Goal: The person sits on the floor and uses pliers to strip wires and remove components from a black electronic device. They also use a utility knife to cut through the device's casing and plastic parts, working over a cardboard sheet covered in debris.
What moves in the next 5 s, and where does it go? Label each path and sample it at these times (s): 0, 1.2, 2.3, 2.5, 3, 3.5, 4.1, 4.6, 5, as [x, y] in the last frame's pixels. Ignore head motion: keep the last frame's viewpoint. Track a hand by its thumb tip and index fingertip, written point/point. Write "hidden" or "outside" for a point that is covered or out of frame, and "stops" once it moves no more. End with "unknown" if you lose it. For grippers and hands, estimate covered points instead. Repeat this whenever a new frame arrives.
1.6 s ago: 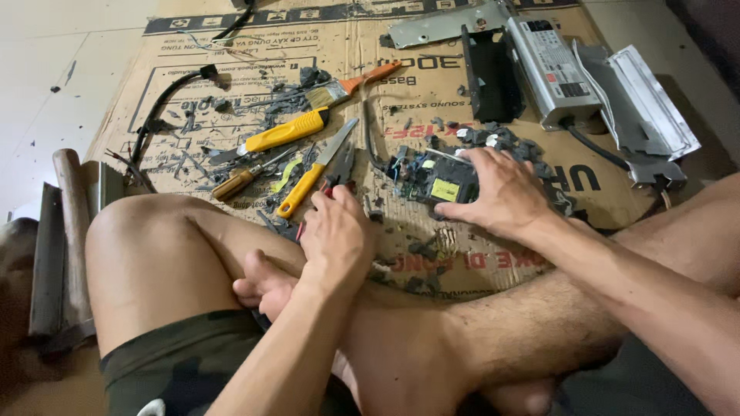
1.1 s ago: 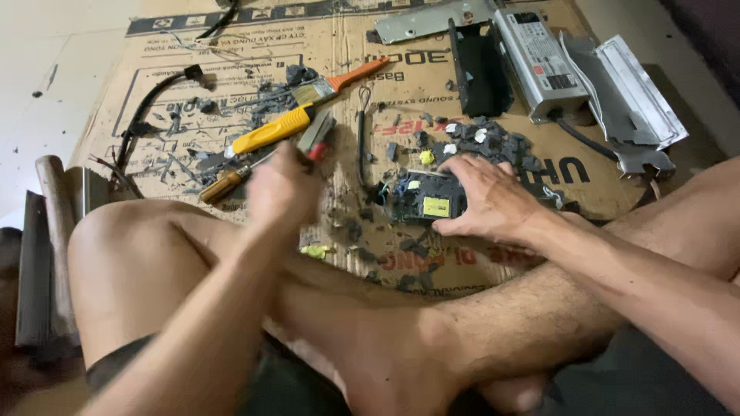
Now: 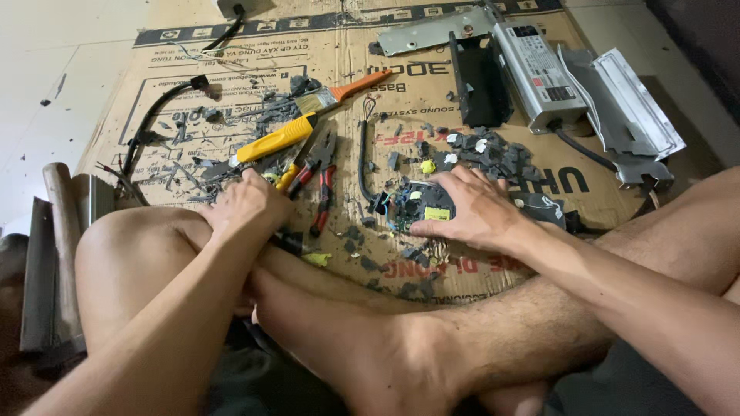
red and black handled pliers: [317, 176] [317, 176] [317, 176] [317, 176] [317, 176] [317, 176] [317, 176] [321, 157] [322, 169]
black potted circuit board: [457, 208] [456, 207] [449, 203] [454, 207] [457, 204] [458, 204] [463, 206] [465, 198] [476, 202]
amber handled screwdriver: [231, 194] [395, 230] [382, 209] [393, 224] [390, 216] [389, 212] [388, 207] [317, 235] [317, 235]
left hand: [262, 186]/[258, 195] [387, 255]/[391, 250] [375, 209]/[379, 207] [403, 231]/[396, 219] [409, 237]/[397, 224] [409, 226]/[413, 222] [379, 208]/[382, 202] [352, 188]/[339, 169] [344, 182]/[320, 198]
right hand: [409, 230]/[432, 181] [407, 231]/[429, 184] [405, 222]/[431, 178] [411, 231]/[418, 171] [413, 233]/[429, 177] [440, 219]/[435, 177] [417, 229]/[431, 175] [413, 211]/[442, 169] [422, 216]/[412, 194]

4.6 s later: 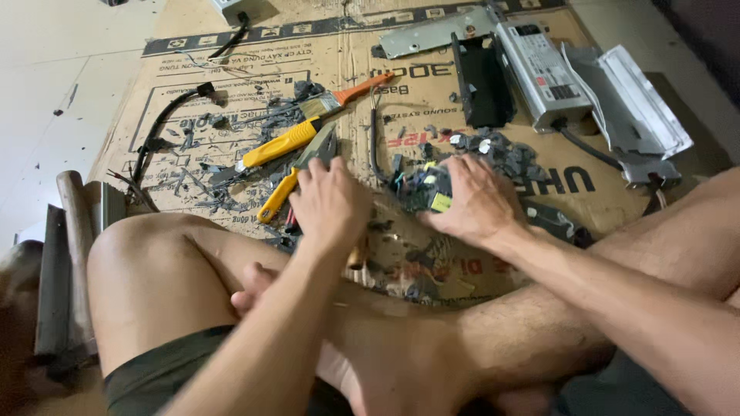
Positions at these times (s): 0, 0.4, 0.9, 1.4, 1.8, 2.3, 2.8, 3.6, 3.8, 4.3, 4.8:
red and black handled pliers: [324, 162] [325, 174] [377, 192] [367, 213] [370, 196] [372, 197] [368, 198] [353, 216] [358, 220] [372, 242] [378, 242]
black potted circuit board: [468, 200] [480, 203] [481, 205] [480, 202] [477, 192] [480, 191] [479, 190] [462, 184] [467, 181] [471, 197] [471, 197]
left hand: [356, 192]/[342, 173] [347, 186]/[324, 203] [365, 221]/[354, 212] [369, 222]/[352, 230] [376, 214]/[358, 199] [383, 203]/[363, 195] [383, 206]/[358, 199] [390, 196]/[387, 225] [390, 197]/[392, 227] [410, 235]/[412, 261] [414, 223]/[421, 245]
right hand: [417, 214]/[445, 171] [426, 219]/[415, 197] [441, 228]/[456, 179] [422, 233]/[454, 177] [426, 214]/[464, 163] [425, 211]/[467, 165] [432, 210]/[468, 162] [420, 209]/[458, 157] [418, 207]/[455, 158] [427, 207]/[410, 197] [432, 195]/[419, 189]

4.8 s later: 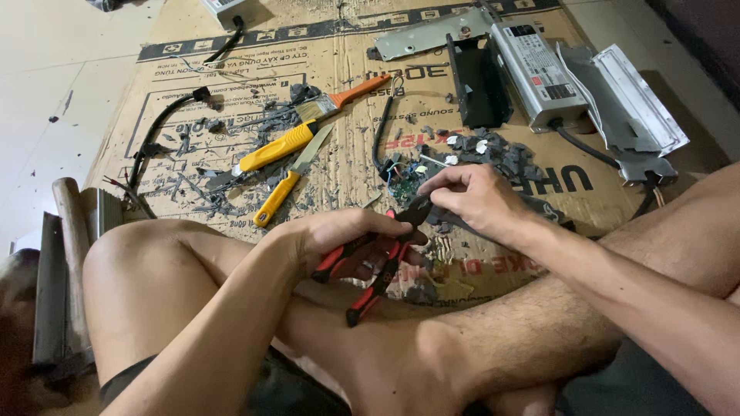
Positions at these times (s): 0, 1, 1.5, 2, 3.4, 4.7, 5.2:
red and black handled pliers: [377, 247] [332, 198] [340, 201] [349, 199] [350, 203] [376, 213] [362, 201]
black potted circuit board: [474, 196] [474, 196] [474, 196] [461, 196] [460, 208] stops
left hand: [413, 226]/[421, 249] [348, 209]/[351, 217] [345, 228]/[335, 220] [348, 226]/[343, 220] [351, 221]/[349, 197] [364, 229]/[357, 227] [351, 229]/[336, 219]
right hand: [431, 198]/[418, 192] [491, 131]/[486, 136] [437, 141]/[435, 139] [399, 184]/[395, 160] [403, 173]/[390, 159] [399, 174]/[393, 174] [408, 172]/[404, 165]

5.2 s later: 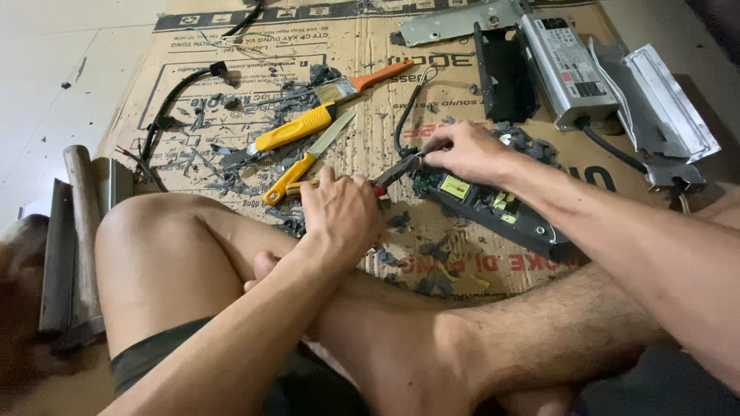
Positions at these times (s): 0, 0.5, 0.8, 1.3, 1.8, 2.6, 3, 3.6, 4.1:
red and black handled pliers: [379, 187] [375, 189] [379, 185] [387, 176] [403, 177] [401, 191] [420, 175] [440, 163] [446, 160]
left hand: [366, 216]/[351, 204] [364, 201]/[354, 202] [379, 196]/[371, 198] [376, 189]/[372, 190] [399, 191]/[388, 195] [408, 191]/[396, 196] [400, 194]/[389, 201] [417, 176]/[398, 186] [420, 186]/[408, 177]
right hand: [428, 161]/[423, 154] [418, 170]/[420, 163] [422, 158]/[423, 156] [412, 165]/[427, 165] [417, 151]/[412, 155] [446, 136]/[445, 144] stops

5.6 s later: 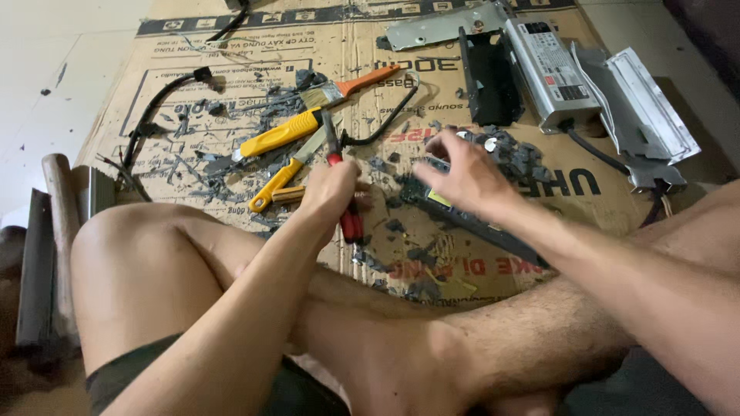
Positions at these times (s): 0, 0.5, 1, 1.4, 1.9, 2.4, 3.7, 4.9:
red and black handled pliers: [338, 168] [325, 166] [329, 194] stops
black potted circuit board: [472, 216] [465, 201] [471, 213] [474, 217] [472, 206] [468, 204] [469, 203] [465, 211]
amber handled screwdriver: [291, 193] [330, 200] [369, 207] [401, 212] [400, 203] [400, 193] hidden hidden
left hand: [359, 173]/[351, 178] [338, 189]/[313, 170] [345, 179]/[326, 187] [397, 224]/[398, 222] [401, 226]/[404, 224] [410, 210]/[410, 210] [415, 180]/[406, 190] [409, 217]/[405, 217]
right hand: [412, 169]/[424, 156] [417, 207]/[443, 160] [420, 184]/[428, 167] [416, 209]/[446, 176] [412, 219]/[447, 172] [414, 218]/[450, 172] [431, 211]/[451, 177] [441, 217]/[432, 185]

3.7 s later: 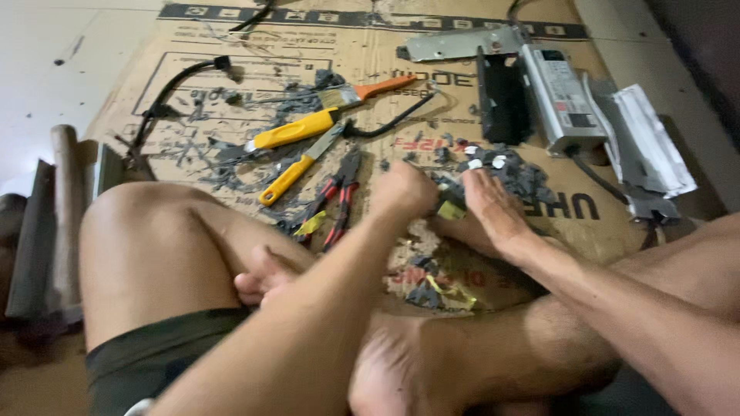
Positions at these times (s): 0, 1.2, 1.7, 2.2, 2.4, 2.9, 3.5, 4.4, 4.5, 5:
red and black handled pliers: [340, 191] [340, 191] [340, 191] [340, 191] [340, 191] [340, 191] [340, 191] [351, 176] [346, 178] [345, 182]
black potted circuit board: [476, 210] [473, 217] [487, 223] [478, 221] [478, 221] [477, 219] [479, 220] [490, 220] stops
amber handled screwdriver: hidden hidden hidden [413, 210] [407, 208] [413, 203] [420, 196] hidden hidden hidden
left hand: [427, 183]/[416, 193] [418, 219]/[413, 219] [433, 209]/[424, 213] [400, 236]/[408, 229] [402, 215]/[410, 214] [402, 222]/[413, 221] [410, 210]/[421, 207] [359, 194]/[360, 196] [345, 192]/[344, 195] [355, 211]/[328, 186]
right hand: [439, 215]/[460, 183] [449, 222]/[442, 190] [435, 238]/[446, 199] [419, 236]/[447, 188] [421, 235]/[445, 188] [460, 228]/[445, 186] [423, 238]/[448, 189] [430, 218]/[439, 176] [422, 218]/[429, 184] [414, 217]/[418, 185]

